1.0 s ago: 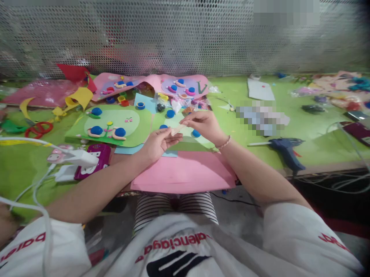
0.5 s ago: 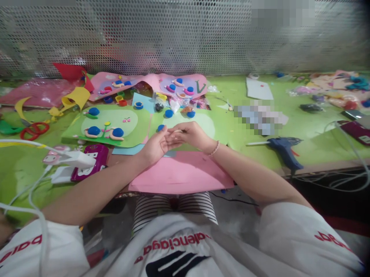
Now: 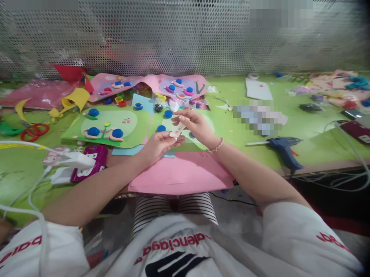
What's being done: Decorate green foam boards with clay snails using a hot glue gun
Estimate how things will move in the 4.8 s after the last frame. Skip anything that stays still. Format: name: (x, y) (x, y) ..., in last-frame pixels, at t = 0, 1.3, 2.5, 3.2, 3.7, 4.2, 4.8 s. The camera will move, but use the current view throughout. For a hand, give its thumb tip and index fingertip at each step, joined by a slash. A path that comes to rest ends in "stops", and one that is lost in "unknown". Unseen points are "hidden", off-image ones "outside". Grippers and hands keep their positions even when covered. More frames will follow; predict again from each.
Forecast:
small lump of pale peach clay: (176, 133) (169, 130) (171, 131) (174, 128) (173, 133) stops
left hand: (177, 138)/(182, 136) (167, 124)/(175, 128) (163, 122)/(177, 129) (170, 127)/(177, 131) (170, 127)/(178, 134) (180, 140)/(183, 137) (168, 126)/(182, 134)
right hand: (178, 118)/(172, 117) (175, 130)/(169, 129) (177, 129)/(172, 120) (178, 124)/(177, 123) (171, 136)/(169, 136) (177, 119)/(174, 110) (171, 136)/(173, 138)

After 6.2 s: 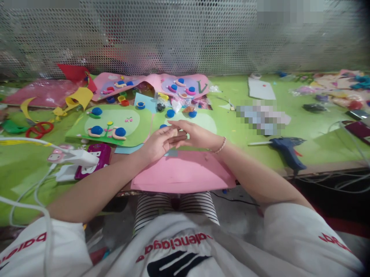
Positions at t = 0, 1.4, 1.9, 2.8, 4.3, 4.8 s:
left hand: (178, 131)/(180, 130) (175, 130)/(171, 129) (176, 128)/(176, 130) (176, 130)/(179, 133) (172, 127)/(174, 130) (179, 132)/(178, 134)
right hand: (176, 145)/(167, 124) (178, 130)/(178, 129) (175, 134)/(169, 130) (173, 142)/(166, 130) (183, 121)/(183, 119) (176, 141)/(171, 134)

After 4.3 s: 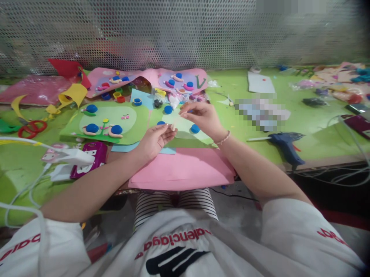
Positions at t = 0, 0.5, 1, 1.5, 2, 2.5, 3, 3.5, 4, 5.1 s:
left hand: (169, 124)/(172, 127) (177, 129)/(175, 131) (171, 123)/(169, 126) (176, 130)/(174, 128) (170, 120)/(173, 127) (175, 128)/(172, 134) (173, 121)/(177, 128) (173, 122)/(176, 129) (176, 130)/(169, 126) (174, 127)/(173, 128)
right hand: (180, 117)/(180, 115) (173, 138)/(168, 131) (181, 113)/(181, 110) (172, 130)/(169, 130) (176, 127)/(171, 111) (174, 129)/(174, 128) (173, 132)/(168, 128) (171, 133)/(168, 130) (172, 129)/(169, 127) (171, 131)/(167, 130)

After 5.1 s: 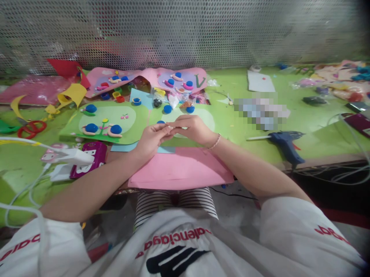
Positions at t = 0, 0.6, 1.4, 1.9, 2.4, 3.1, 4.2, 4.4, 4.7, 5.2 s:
left hand: (173, 127)/(172, 127) (171, 121)/(174, 127) (174, 128)/(175, 127) (169, 124)/(175, 127) (173, 125)/(171, 127) (172, 125)/(170, 127) (166, 122)/(169, 124) (168, 122)/(169, 125) (174, 126)/(174, 128) (150, 115)/(176, 124)
right hand: (170, 130)/(166, 129) (171, 133)/(165, 125) (172, 123)/(166, 115) (169, 132)/(169, 133) (171, 131)/(163, 124) (172, 128)/(170, 128) (171, 129)/(165, 129) (172, 130)/(165, 124) (171, 133)/(160, 123) (160, 147)/(150, 130)

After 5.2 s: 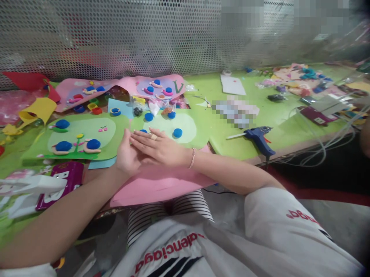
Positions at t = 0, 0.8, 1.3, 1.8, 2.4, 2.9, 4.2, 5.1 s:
left hand: (129, 126)/(157, 132) (121, 125)/(150, 128) (143, 130)/(155, 135) stops
right hand: (142, 158)/(129, 142) (155, 138)/(145, 137) (160, 119)/(157, 114) (160, 121)/(166, 121) (164, 116)/(160, 113) (161, 119)/(169, 117) (160, 121)/(162, 118) (158, 123)/(160, 120)

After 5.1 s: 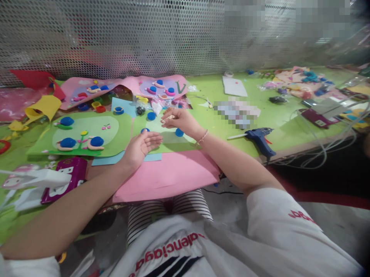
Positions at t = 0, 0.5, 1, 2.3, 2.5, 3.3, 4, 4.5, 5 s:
small lump of pale peach clay: (170, 118) (168, 118) (159, 134) (154, 136) (156, 136) (156, 134) (156, 138) (155, 134) (156, 134)
left hand: (148, 127)/(158, 135) (149, 127)/(159, 136) (159, 135)/(159, 133) (157, 135)/(156, 138) (156, 136)/(156, 135) (158, 136)/(159, 136) (159, 136)/(159, 137) (156, 134)/(157, 133) (156, 135)/(158, 134)
right hand: (161, 122)/(163, 119) (160, 123)/(160, 120) (158, 136)/(154, 133) (171, 111)/(167, 113) (179, 103)/(173, 101) (168, 115)/(162, 115) (169, 119)/(162, 119) (172, 114)/(173, 119) (205, 101)/(204, 108)

